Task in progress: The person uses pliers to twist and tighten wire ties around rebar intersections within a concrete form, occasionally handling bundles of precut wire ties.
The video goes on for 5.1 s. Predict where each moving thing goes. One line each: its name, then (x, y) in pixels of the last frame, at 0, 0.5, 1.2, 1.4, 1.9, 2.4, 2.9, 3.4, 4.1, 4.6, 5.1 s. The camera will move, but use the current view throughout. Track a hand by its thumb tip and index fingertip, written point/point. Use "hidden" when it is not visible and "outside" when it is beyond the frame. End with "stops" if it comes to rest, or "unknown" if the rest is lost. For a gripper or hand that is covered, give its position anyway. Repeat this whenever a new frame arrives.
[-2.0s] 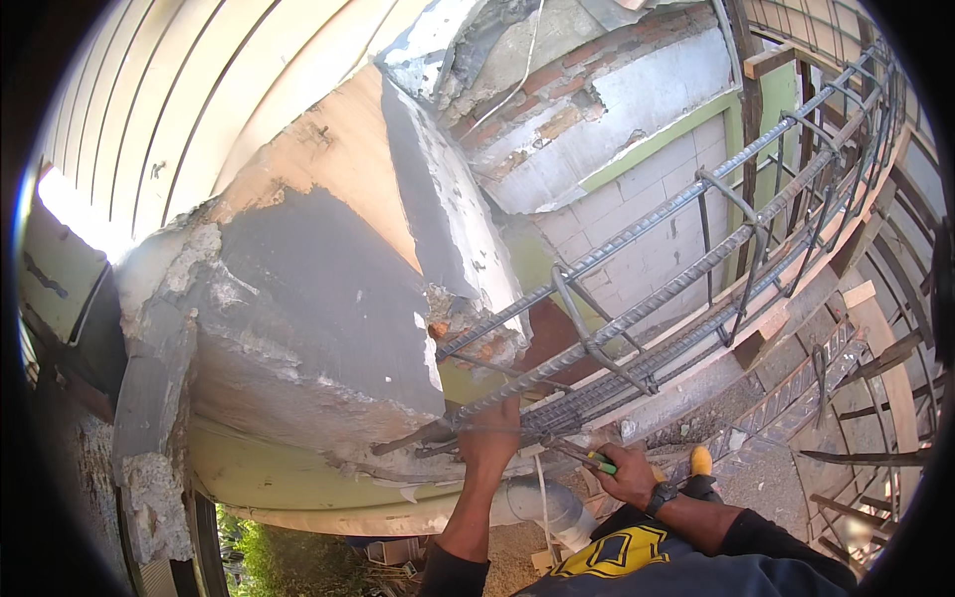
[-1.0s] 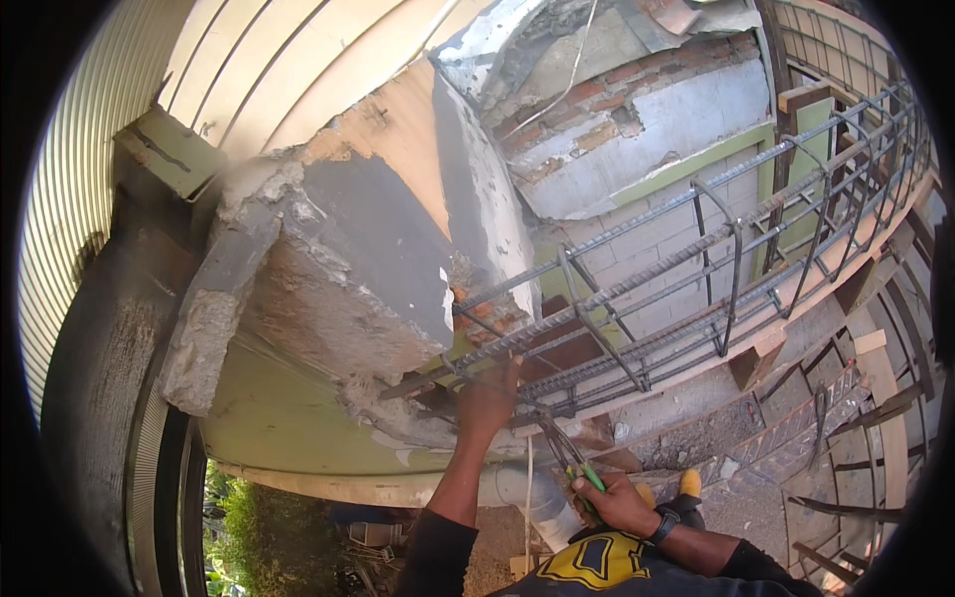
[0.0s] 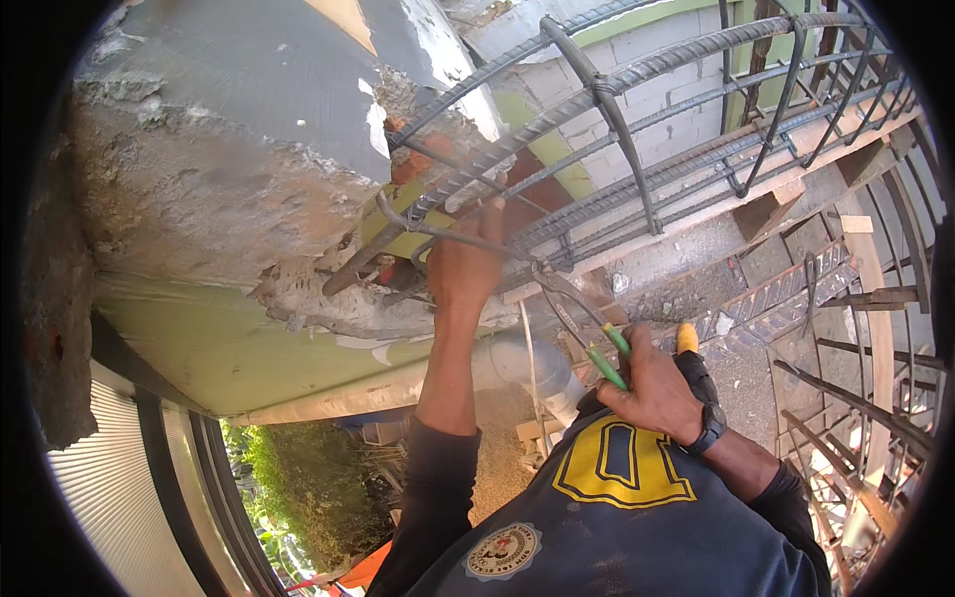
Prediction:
green-handled pliers: (586, 328) (598, 317) (580, 339) (589, 339) (593, 340) (591, 335) (602, 328) (598, 349) (595, 334) (592, 327) (590, 322)
left hand: (496, 201)/(486, 230) (498, 205)/(487, 243) (496, 203)/(493, 236) (497, 211)/(492, 248) (498, 208)/(481, 255) (503, 203)/(484, 247) (501, 207)/(484, 252) (503, 207)/(480, 257) (502, 207)/(493, 245) (505, 208)/(501, 238) (504, 208)/(501, 226)
right hand: (608, 382)/(622, 339) (632, 358)/(646, 327) (622, 397)/(604, 404) (593, 406)/(603, 372) (622, 392)/(613, 383) (592, 401)/(595, 377) (609, 361)/(620, 329) (607, 384)/(581, 383) (599, 371)/(604, 356) (605, 371)/(612, 348) (610, 358)/(620, 334)

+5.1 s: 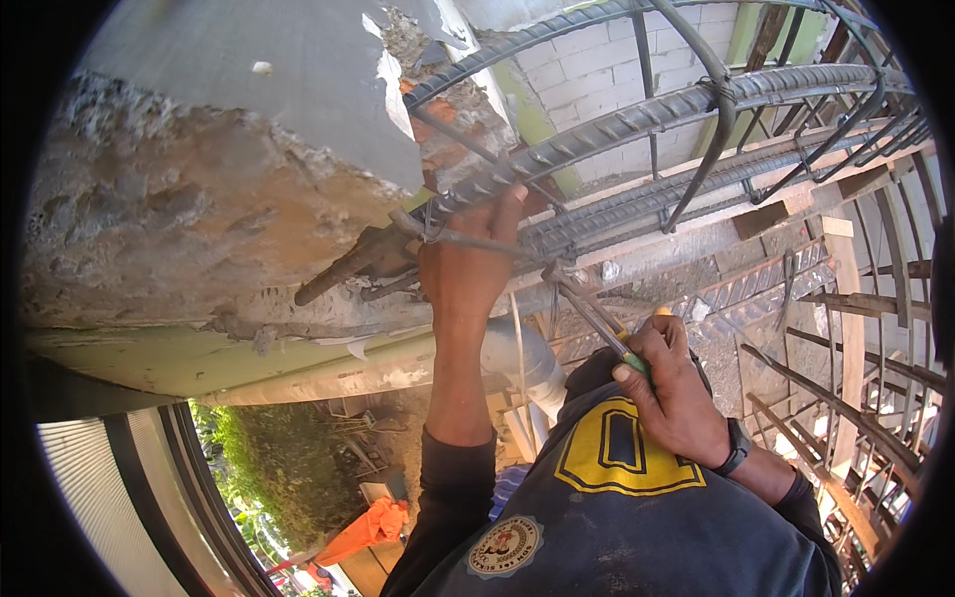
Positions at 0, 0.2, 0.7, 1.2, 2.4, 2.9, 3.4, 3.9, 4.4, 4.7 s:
green-handled pliers: (606, 328) (608, 325) (614, 350) (593, 359) (689, 328) (784, 333) (811, 228) (813, 213) (817, 202) (817, 202)
left hand: (516, 193)/(505, 210) (520, 193)/(508, 220) (521, 186)/(501, 224) (510, 201)/(496, 216) (489, 200)/(475, 239) (449, 198)/(443, 245) (412, 203)/(405, 253) (510, 214)/(489, 216) (704, 249)/(693, 244) (708, 268)/(699, 264)
right hand: (626, 369)/(637, 342) (620, 360)/(632, 336) (626, 379)/(607, 369) (618, 355)/(591, 382) (682, 366)/(693, 338) (773, 349)/(766, 328) (794, 248)/(799, 236) (784, 207)/(793, 202) (756, 332)/(753, 341) (741, 343)/(737, 351)

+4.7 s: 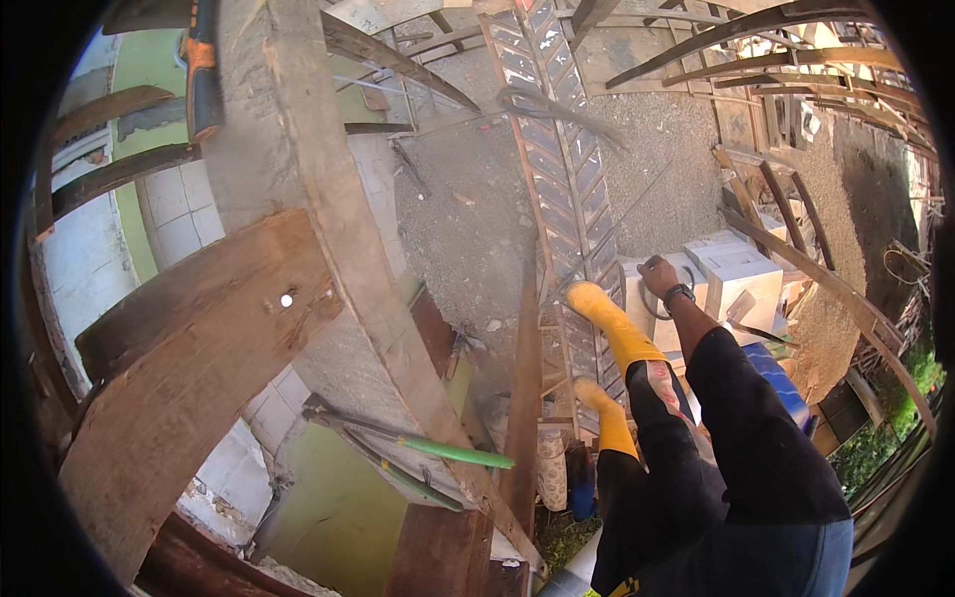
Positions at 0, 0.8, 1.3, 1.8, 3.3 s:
looped bundle of tie wires: (555, 112) (546, 110) (527, 123) (487, 121) outside
left hand: (523, 468)/(516, 471) (570, 356)/(563, 361) (576, 353)/(568, 356) (482, 431)/(473, 434) unknown
right hand: (637, 266)/(645, 266) (598, 139)/(602, 111) (561, 161)/(569, 158) (535, 141)/(538, 134) outside

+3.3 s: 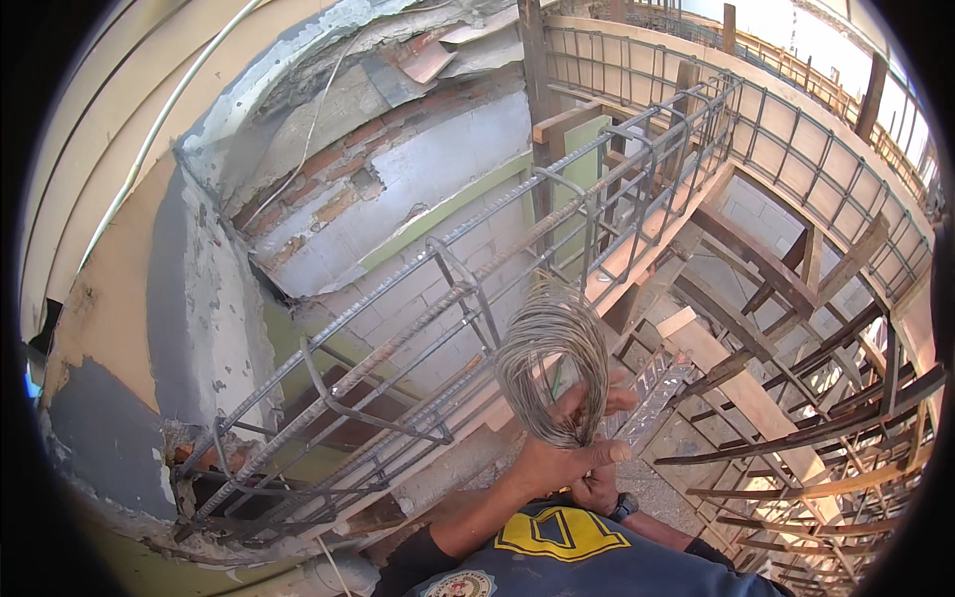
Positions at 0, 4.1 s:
looped bundle of tie wires: (552, 363) (81, 256)
left hand: (631, 446)/(617, 387) (455, 542)/(433, 498)
right hand: (565, 471)/(576, 447) (737, 366)/(731, 372)

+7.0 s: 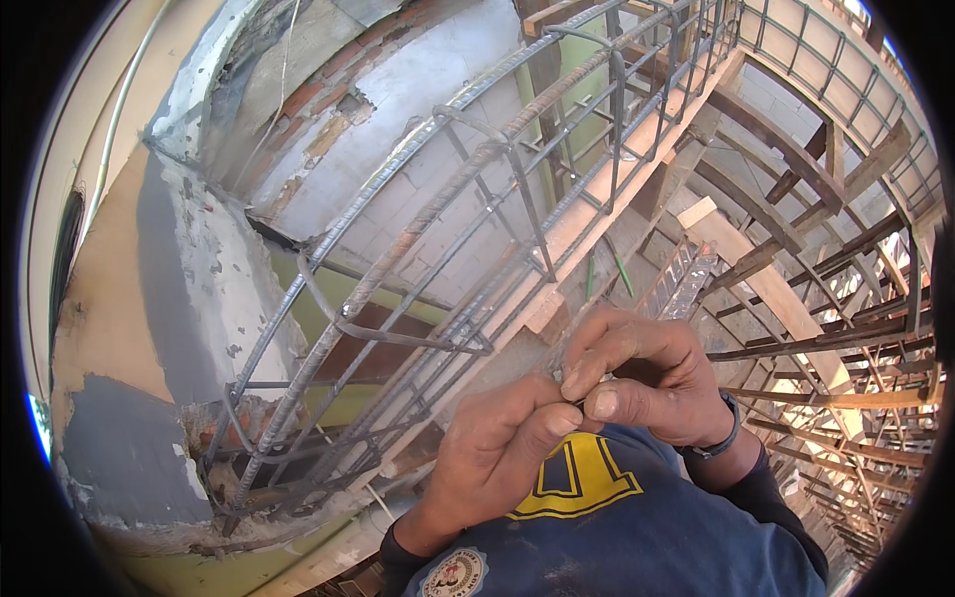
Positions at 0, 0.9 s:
single thin wire tie: (573, 394) (613, 314)
left hand: (569, 407)/(579, 410) (593, 343)/(589, 360)
right hand: (594, 404)/(577, 388) (678, 280)/(648, 281)

